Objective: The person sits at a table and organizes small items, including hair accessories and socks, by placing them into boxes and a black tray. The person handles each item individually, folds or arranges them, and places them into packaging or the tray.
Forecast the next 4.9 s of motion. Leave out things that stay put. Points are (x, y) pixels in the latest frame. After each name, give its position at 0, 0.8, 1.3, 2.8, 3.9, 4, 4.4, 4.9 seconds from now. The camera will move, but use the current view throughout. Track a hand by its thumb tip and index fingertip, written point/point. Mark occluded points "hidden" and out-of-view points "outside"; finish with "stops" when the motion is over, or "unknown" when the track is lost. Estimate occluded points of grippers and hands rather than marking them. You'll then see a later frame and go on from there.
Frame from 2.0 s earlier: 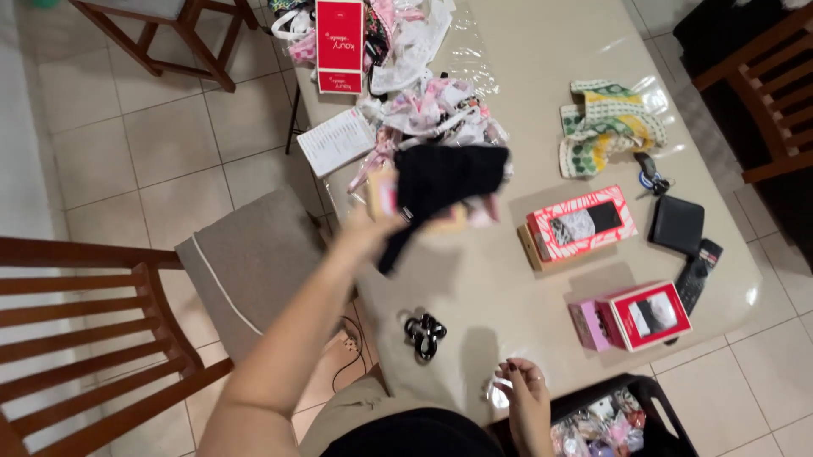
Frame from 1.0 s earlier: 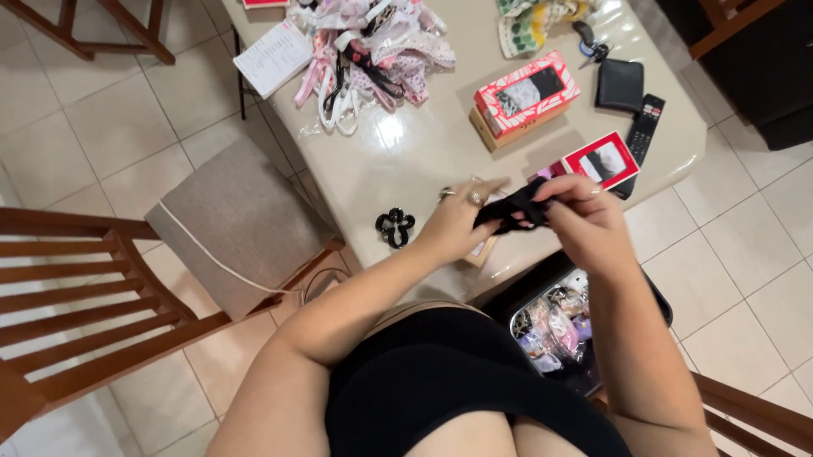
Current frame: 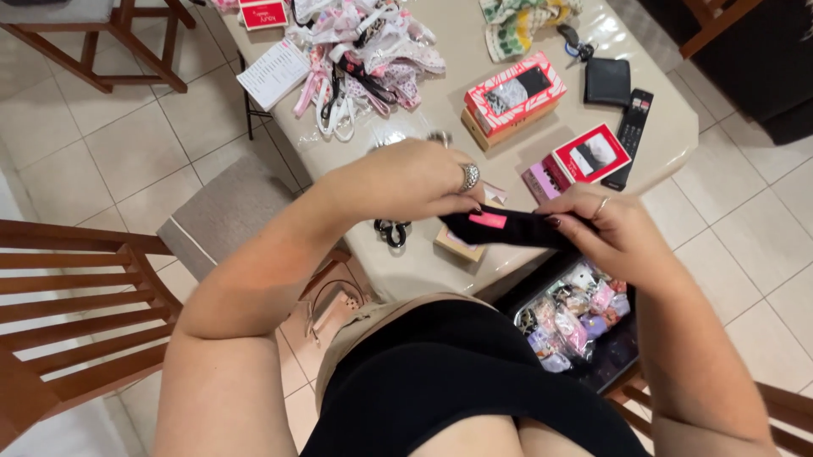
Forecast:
black underwear with pink tag: (508, 228) (530, 224) (539, 248) (520, 259) (489, 260) (492, 261) (507, 220) (462, 240)
left hand: (476, 205)/(461, 212) (486, 277)/(450, 244) (501, 258)/(504, 243) (508, 281)/(489, 260) (468, 244)/(489, 224) (468, 253)/(487, 235) (442, 248)/(457, 245) (466, 235)/(460, 227)
right hand: (556, 218)/(539, 212) (562, 251)/(562, 218) (546, 275)/(554, 260) (515, 263)/(530, 239) (505, 271)/(523, 255) (505, 262)/(526, 252) (521, 226)/(547, 222) (476, 241)/(479, 230)

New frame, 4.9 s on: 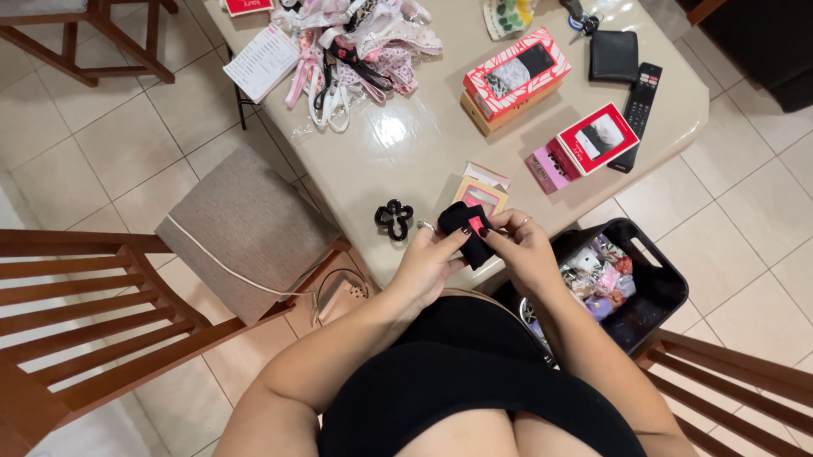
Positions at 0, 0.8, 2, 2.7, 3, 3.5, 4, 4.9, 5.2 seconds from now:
black underwear with pink tag: (467, 232) (537, 170) (467, 193) (496, 233) (497, 246) (510, 256) (508, 254) (477, 250) (448, 210)
tan window box with pink trim: (479, 199) (477, 202) (480, 178) (487, 245) (485, 263) (498, 266) (497, 268) (473, 271) (452, 225)
left hand: (472, 229)/(464, 219) (478, 193)/(474, 187) (462, 214)/(457, 214) (479, 220)/(486, 197) (482, 237)/(497, 218) (495, 246)/(509, 218) (494, 233)/(490, 217) (444, 246)/(453, 224) (396, 234)/(388, 207)
right hand: (481, 233)/(484, 221) (536, 178)/(555, 181) (484, 201)/(475, 207) (542, 222)/(553, 192) (549, 241)/(557, 211) (521, 219)/(523, 205) (541, 224)/(572, 201) (494, 278)/(513, 215) (466, 216)/(460, 206)

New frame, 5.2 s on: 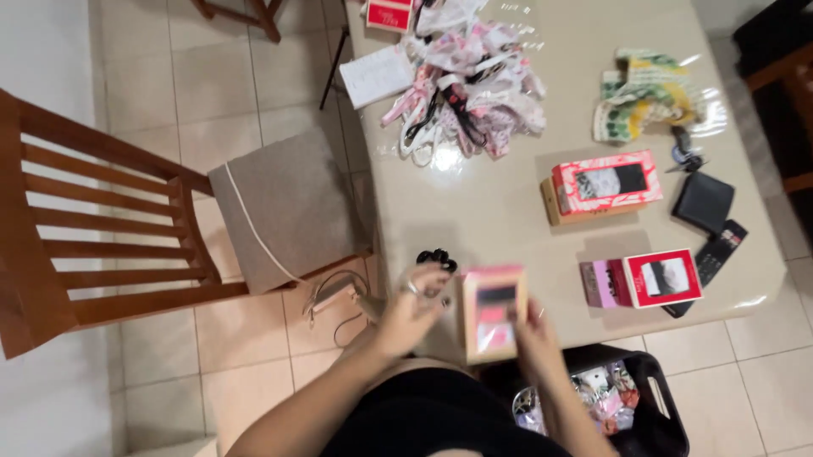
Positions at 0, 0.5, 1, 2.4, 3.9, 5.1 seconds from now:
black underwear with pink tag: (495, 296) (516, 201) stops
tan window box with pink trim: (494, 312) (512, 224) (513, 215) stops
red window box: (390, 13) (390, 13) outside (477, 212) (540, 294) (540, 294)
left hand: (441, 304)/(446, 277) (406, 34)/(384, 13) outside (463, 175)/(448, 202) unknown
right hand: (511, 310)/(507, 295) (532, 230)/(542, 222) (513, 243)/(518, 231) (475, 214)/(512, 165) (587, 297)/(595, 283) (476, 333)/(492, 312)

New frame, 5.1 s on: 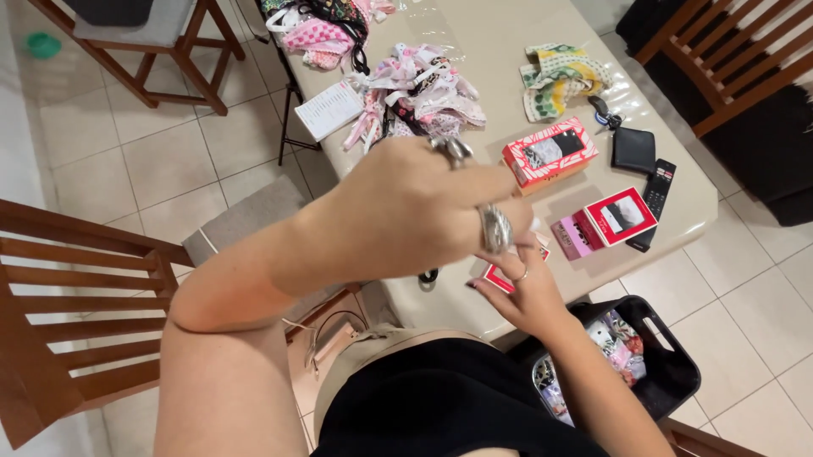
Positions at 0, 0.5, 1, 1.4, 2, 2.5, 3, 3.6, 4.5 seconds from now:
white lace underwear: hidden (441, 229) (545, 309) (586, 301) (577, 282) (536, 283) (543, 295) (519, 314) (537, 320)
left hand: (521, 206)/(482, 224) (443, 149)/(436, 152) (535, 301)/(548, 289) (533, 292)/(540, 284) (528, 253)/(532, 251) (501, 260)/(480, 249) (503, 328)/(483, 301) (510, 325)/(482, 306) (529, 333)/(523, 325)
right hand: (471, 283)/(479, 258) (496, 314)/(490, 312) (567, 294)/(559, 285) (630, 316)/(614, 309) (648, 301)/(636, 285) (621, 325)/(600, 307) (561, 328)/(561, 291) (563, 331)/(549, 313) (545, 375)/(547, 362)

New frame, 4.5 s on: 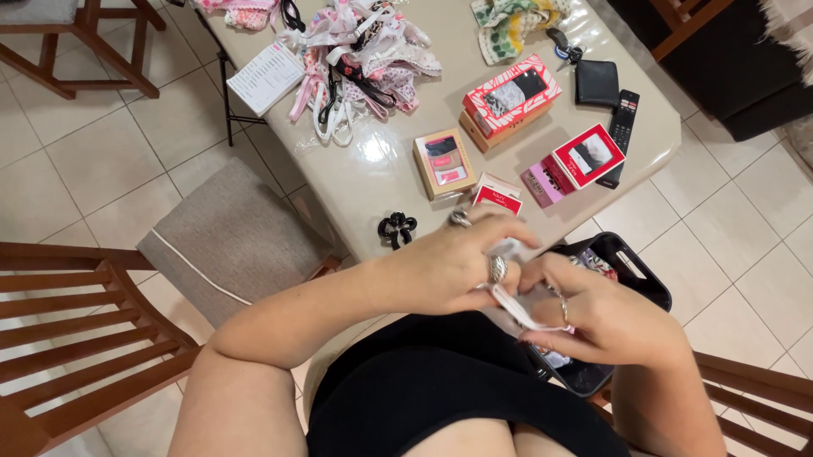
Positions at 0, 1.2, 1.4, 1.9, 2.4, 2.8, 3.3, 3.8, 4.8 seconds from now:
red window box: (495, 203) (495, 203) (495, 203) (495, 203) (495, 203) (495, 203) (495, 203) (495, 203) (521, 223)
white lace underwear: (514, 302) (510, 278) (508, 281) (512, 262) (476, 263) (490, 271) (468, 229) (466, 242) (565, 216)
left hand: (510, 296)/(503, 289) (512, 273)/(490, 251) (514, 280)/(493, 257) (497, 244)/(503, 206) (474, 244)/(479, 219) (469, 263)/(472, 256) (479, 231)/(474, 228) (483, 231)/(474, 238) (508, 224)/(508, 220)
right hand: (530, 339)/(531, 324) (527, 266)/(530, 249) (529, 266)/(534, 254) (528, 253)/(534, 234) (494, 293)/(493, 276) (507, 258)/(512, 248) (478, 240)/(486, 228) (480, 246)/(491, 237) (565, 235)/(566, 223)

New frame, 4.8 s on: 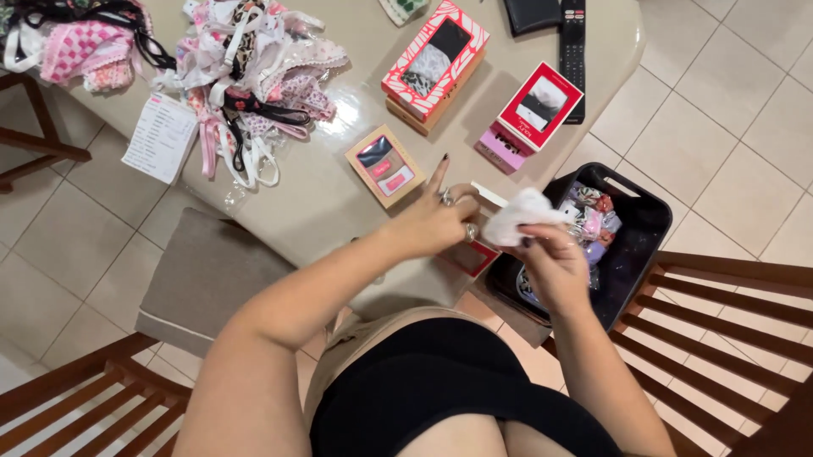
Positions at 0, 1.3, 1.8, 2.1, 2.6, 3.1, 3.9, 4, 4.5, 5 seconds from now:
tan window box with pink trim: (385, 166) (385, 166) (385, 166) (385, 166) (385, 166) (385, 166) (385, 166) (385, 166) (349, 165) (300, 53)
red window box: (474, 246) (469, 273) (483, 271) (469, 277) (464, 275) (464, 276) (410, 185) (388, 170) (365, 149) (324, 40)
white lace underwear: (521, 218) (454, 270) (475, 273) hidden hidden hidden (411, 178) (389, 161) (377, 139) (325, 31)
left hand: (466, 231)/(466, 227) (460, 276)/(453, 264) (465, 284)/(472, 278) (459, 273)/(458, 258) (455, 267)/(467, 260) (449, 276)/(443, 255) (355, 226)/(352, 206) (358, 210)/(351, 195) (355, 141)/(349, 165) (307, 45)/(287, 37)
right hand: (526, 240)/(524, 227) (471, 287)/(462, 279) (521, 271)/(538, 254) (493, 298)/(495, 274) (497, 295)/(488, 277) (484, 295)/(483, 278) (432, 163)/(439, 139) (404, 143)/(404, 130) (366, 135)/(392, 131) (404, 122)/(405, 100)

